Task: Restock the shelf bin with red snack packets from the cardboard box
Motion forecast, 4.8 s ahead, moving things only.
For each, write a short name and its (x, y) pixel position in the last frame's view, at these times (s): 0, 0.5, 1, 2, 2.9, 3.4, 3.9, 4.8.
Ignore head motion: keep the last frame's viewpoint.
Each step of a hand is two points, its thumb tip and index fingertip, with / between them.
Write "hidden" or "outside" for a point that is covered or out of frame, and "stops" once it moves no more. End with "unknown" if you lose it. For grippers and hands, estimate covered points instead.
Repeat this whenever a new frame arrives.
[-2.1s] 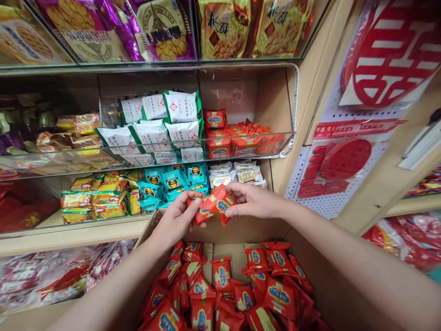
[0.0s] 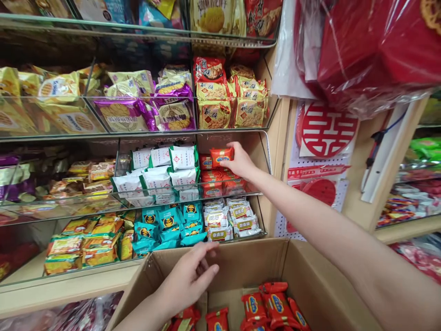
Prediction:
bunch of red snack packets: (222, 157) (211, 164) stops
red snack packet: hidden hidden hidden hidden hidden (231, 272) (237, 275) (229, 199)
red snack packet: hidden hidden hidden hidden hidden (204, 299) (190, 322) (208, 295)
red snack packet: hidden hidden hidden hidden hidden (203, 267) (199, 278) (206, 256)
left hand: (214, 266)/(220, 247) (217, 279)/(224, 274) (224, 307)/(229, 306) outside outside (210, 285)/(211, 265) (201, 313)/(209, 282) (208, 285)/(211, 246)
right hand: (221, 163)/(227, 146) (209, 169)/(215, 153) (210, 172)/(214, 153) outside unknown

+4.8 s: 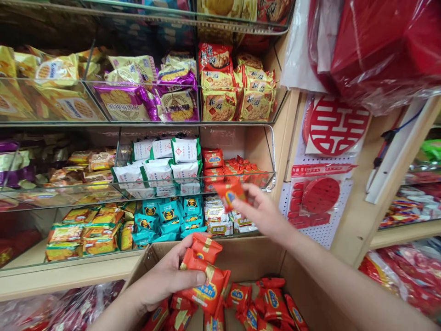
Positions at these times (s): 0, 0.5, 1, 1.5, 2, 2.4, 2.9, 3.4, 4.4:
red snack packet: (230, 193) (214, 160) (214, 161) (215, 160) (215, 160) (215, 160) hidden hidden hidden
red snack packet: (206, 287) (212, 292) (214, 295) (209, 258) (213, 248) (233, 151) (217, 163) stops
red snack packet: (205, 248) (211, 256) (211, 259) (202, 236) (199, 232) (199, 241) (200, 242) (201, 234) (222, 202)
left hand: (206, 277)/(210, 239) (216, 285)/(217, 249) (219, 288)/(220, 254) (211, 247)/(207, 236) (211, 244)/(206, 228) (206, 235)/(203, 229) (209, 243)/(203, 230) (204, 236)/(199, 228) (207, 240)/(206, 232)
right hand: (233, 201)/(230, 189) (220, 161)/(213, 153) (215, 161)/(219, 154) (221, 178)/(221, 181) (218, 257)/(215, 235) (236, 159)/(238, 147) (221, 163)/(225, 154) (230, 169)/(228, 168) (225, 207)/(228, 191)

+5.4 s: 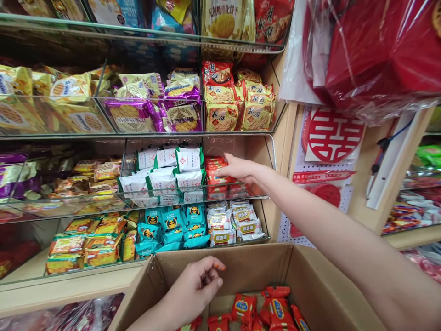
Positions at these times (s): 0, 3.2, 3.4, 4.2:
red snack packet: hidden (224, 259) (214, 251) (216, 256)
red snack packet: hidden outside outside (238, 254)
left hand: (222, 279)/(224, 273) (224, 261)/(223, 257) (212, 248)/(211, 245) (228, 260)/(221, 247)
right hand: (216, 176)/(219, 155) outside outside/(240, 320) (237, 244)/(232, 242)

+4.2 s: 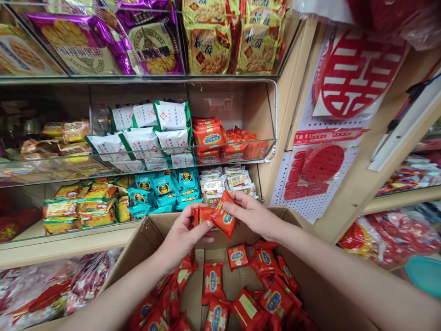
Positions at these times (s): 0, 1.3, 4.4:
red snack packet: (203, 217) (211, 233) hidden
red snack packet: (225, 214) (222, 227) (224, 123)
left hand: (214, 220)/(209, 209) (220, 230)/(215, 216) unknown
right hand: (223, 205)/(220, 204) (226, 233)/(211, 212) (216, 109)/(218, 103)

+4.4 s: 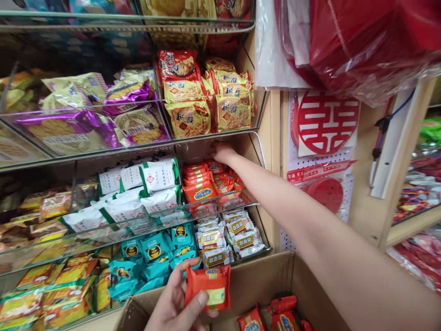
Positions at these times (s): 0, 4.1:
right hand: (209, 155)/(209, 148) outside

